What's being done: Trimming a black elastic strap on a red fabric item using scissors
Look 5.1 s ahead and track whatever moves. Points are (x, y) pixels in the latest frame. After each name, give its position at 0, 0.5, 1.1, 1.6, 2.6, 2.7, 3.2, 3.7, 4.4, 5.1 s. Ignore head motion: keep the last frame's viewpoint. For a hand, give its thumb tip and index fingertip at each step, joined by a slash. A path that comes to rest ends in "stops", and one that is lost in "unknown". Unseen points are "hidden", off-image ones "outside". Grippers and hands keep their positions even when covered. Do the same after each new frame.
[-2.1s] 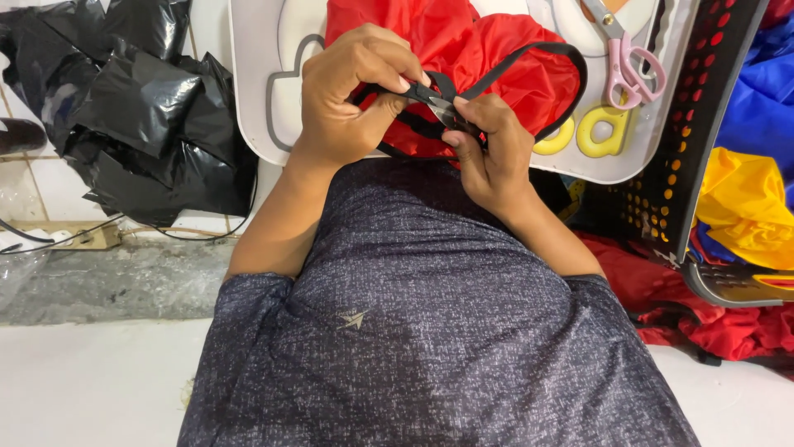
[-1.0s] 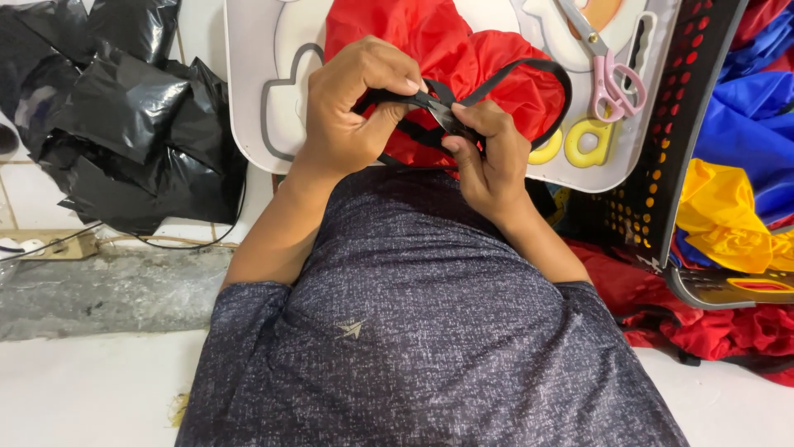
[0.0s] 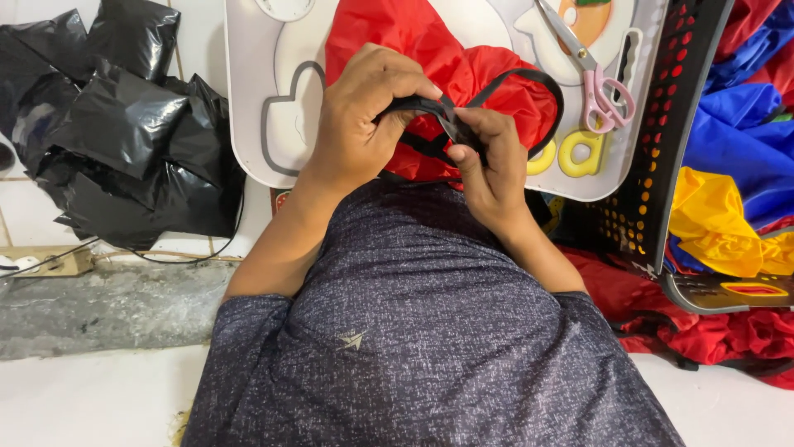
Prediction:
red fabric item with black elastic strap: (440, 77) (438, 86) (444, 85) (449, 83) (446, 87) (446, 88) (447, 88) (447, 90) stops
small black thread snips: (462, 132) (458, 132) (480, 131) (463, 135) (459, 137) (459, 137) (462, 137) (457, 138) stops
left hand: (427, 102)/(437, 96) (422, 104)/(437, 103) (431, 107)/(436, 105) (435, 108)/(442, 106) (425, 121)/(436, 113) (426, 121)/(435, 116) (432, 120)/(431, 108) (437, 122)/(432, 111) stops

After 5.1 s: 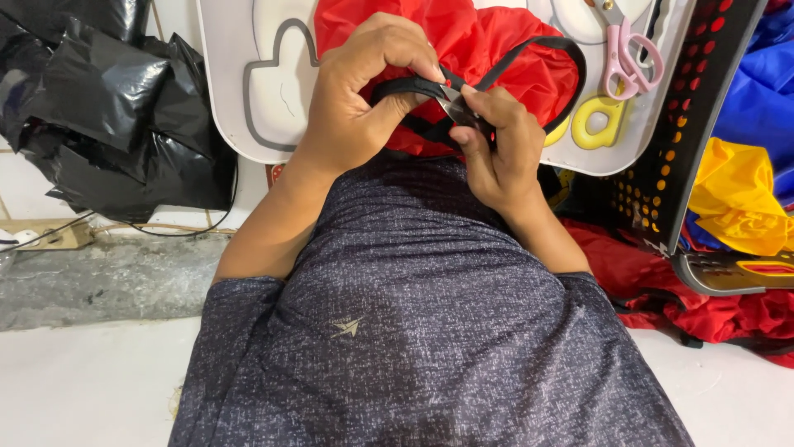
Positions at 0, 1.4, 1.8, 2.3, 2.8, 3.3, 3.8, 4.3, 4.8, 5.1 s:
red fabric item with black elastic strap: (449, 58) (437, 60) (431, 62) (431, 63) (430, 63) (431, 62) (434, 57) (437, 56) (440, 55) (441, 51)
small black thread snips: (464, 114) (486, 108) (502, 98) (498, 97) (495, 94) (497, 91) (507, 118) (469, 119) stops
left hand: (437, 97)/(432, 83) (427, 109)/(432, 99) (419, 99)/(437, 93) (415, 101)/(431, 93) (415, 95)/(419, 102) (404, 94)/(421, 103) (411, 88)/(422, 96) (420, 96)/(428, 92) (425, 99)/(435, 95) (429, 102)/(438, 97)
right hand: (450, 124)/(469, 97) (453, 105)/(454, 92) (464, 105)/(467, 104) (461, 105)/(464, 104) (461, 102)/(462, 101) (464, 100)/(465, 100) (483, 121)/(514, 84) (448, 128)/(476, 103) (453, 130)/(479, 106) (454, 128)/(478, 107)

